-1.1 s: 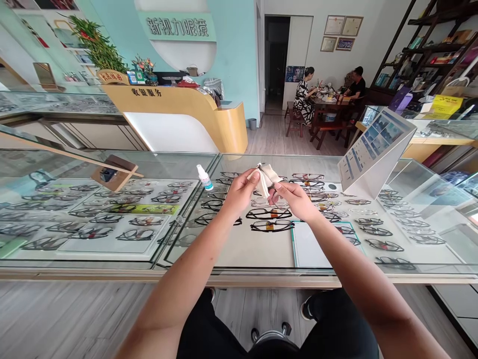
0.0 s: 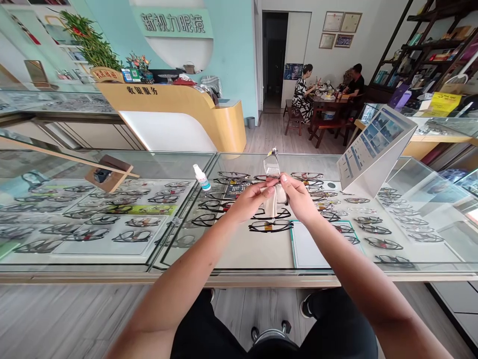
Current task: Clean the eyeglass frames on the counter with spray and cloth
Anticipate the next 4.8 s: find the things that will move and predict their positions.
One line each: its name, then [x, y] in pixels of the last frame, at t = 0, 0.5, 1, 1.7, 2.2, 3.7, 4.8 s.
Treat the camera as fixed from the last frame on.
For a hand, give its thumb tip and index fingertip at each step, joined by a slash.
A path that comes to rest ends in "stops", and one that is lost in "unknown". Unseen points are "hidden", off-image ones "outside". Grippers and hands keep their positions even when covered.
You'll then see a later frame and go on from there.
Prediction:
left hand: [276, 187]/[281, 185] [275, 187]/[277, 198] [274, 186]/[274, 196] [280, 193]/[282, 185] [284, 203]/[282, 188] [277, 186]/[277, 199] [286, 199]/[280, 188]

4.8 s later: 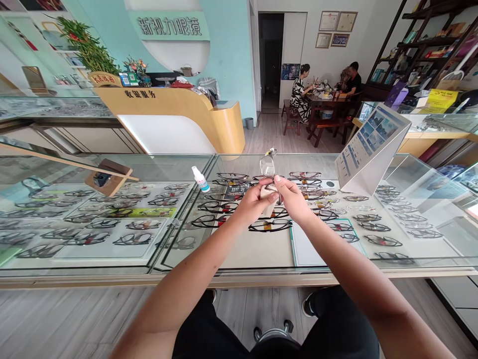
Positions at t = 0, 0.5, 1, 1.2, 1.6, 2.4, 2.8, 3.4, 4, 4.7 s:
beige cleaning cloth: [268, 198] [271, 194] [269, 195] [268, 195] [267, 198] [271, 192] [266, 195] [261, 193] [276, 222] [273, 228]
thin gray-framed eyeglasses: [268, 175] [273, 175] [273, 174] [272, 174] [272, 175] [275, 175] [272, 175] [294, 162] [289, 165] [271, 186]
left hand: [284, 198]/[279, 188] [287, 202]/[280, 190] [287, 198]/[279, 190] [285, 197]/[278, 187] [274, 185]/[275, 184] [283, 198]/[283, 186] [281, 190]/[277, 190] [265, 177]/[267, 186] [290, 215]/[284, 206] [275, 194]/[264, 164]
right hand: [275, 175]/[260, 185] [279, 171]/[263, 181] [277, 173]/[262, 182] [276, 174]/[261, 185] [274, 177]/[257, 187] [280, 170]/[266, 182] [275, 173]/[260, 183] [297, 160]/[286, 167] [293, 162]/[282, 175] [280, 186]/[280, 205]

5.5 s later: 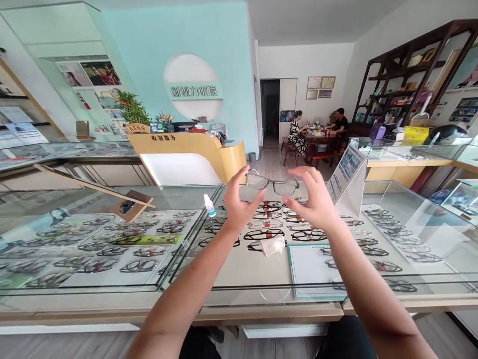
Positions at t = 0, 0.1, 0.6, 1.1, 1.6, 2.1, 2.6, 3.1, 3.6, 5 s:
thin gray-framed eyeglasses: [272, 184] [272, 169] [265, 145] [271, 149] [271, 150] [273, 148] [276, 148] [276, 149] [276, 148] [271, 148]
left hand: [265, 189]/[250, 169] [263, 175]/[243, 153] [257, 154]/[231, 129] [265, 158]/[240, 138] [267, 158]/[242, 136] [268, 158]/[241, 136] [273, 160]/[244, 136] [273, 161]/[244, 138] [272, 158]/[244, 136] [272, 161]/[239, 132]
right hand: [283, 197]/[286, 177] [286, 186]/[294, 159] [284, 157]/[293, 135] [290, 160]/[299, 139] [291, 160]/[299, 140] [289, 160]/[299, 139] [293, 161]/[301, 135] [293, 159]/[300, 137] [292, 159]/[299, 137] [286, 159]/[294, 140]

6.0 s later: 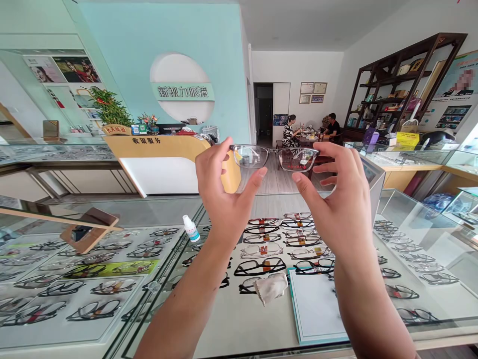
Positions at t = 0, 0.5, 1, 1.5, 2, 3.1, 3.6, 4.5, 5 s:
thin gray-framed eyeglasses: [274, 158] [274, 157] [273, 158] [274, 159] [268, 154] [271, 161] [277, 162] [277, 174] [278, 174]
left hand: [266, 170]/[234, 139] [264, 170]/[233, 136] [265, 170]/[228, 141] [270, 175]/[226, 146] [260, 169]/[225, 139] [269, 177]/[225, 145] [268, 175]/[236, 144] [280, 185]/[262, 147] [275, 181]/[255, 142]
right hand: [301, 175]/[309, 143] [301, 174]/[309, 143] [301, 174]/[308, 142] [303, 175]/[306, 140] [317, 163]/[307, 142] [316, 158]/[305, 156] [320, 160]/[309, 155] [286, 176]/[282, 179] [282, 177]/[282, 182]

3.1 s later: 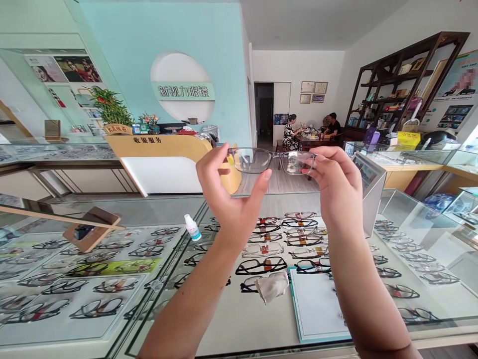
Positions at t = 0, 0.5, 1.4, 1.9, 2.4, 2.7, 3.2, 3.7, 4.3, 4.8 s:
thin gray-framed eyeglasses: [273, 161] [278, 162] [279, 174] [280, 174] [270, 173] [247, 186] [227, 209] [231, 236] [232, 237] [226, 236]
left hand: [271, 176]/[227, 144] [270, 174]/[238, 144] [282, 185]/[264, 147] [277, 180]/[257, 142] [273, 178]/[272, 191] [257, 190]/[257, 199] [228, 205]/[228, 205] [221, 229]/[224, 227] [219, 234]/[223, 230] [224, 228]/[226, 220]
right hand: [317, 157]/[306, 155] [321, 160]/[311, 154] [288, 176]/[284, 179] [284, 176]/[284, 182] [278, 178]/[270, 180] [258, 191]/[248, 192] [250, 215]/[251, 223] [280, 215]/[293, 225] [273, 221]/[289, 229] [269, 222]/[285, 232]

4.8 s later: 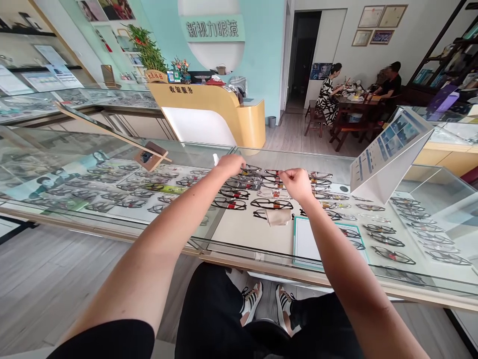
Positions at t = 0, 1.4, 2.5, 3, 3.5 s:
black eyeglasses with yellow tag: [250, 170] [279, 163] [284, 162] [286, 163] [291, 166]
left hand: [242, 175]/[244, 170] [280, 164]/[275, 167] [284, 170]/[281, 169] [286, 170]/[283, 169] [288, 173]/[284, 171]
right hand: [281, 173]/[294, 183] [285, 168]/[284, 170] [308, 162]/[307, 160] [291, 165]/[301, 160] [298, 171]/[304, 155]

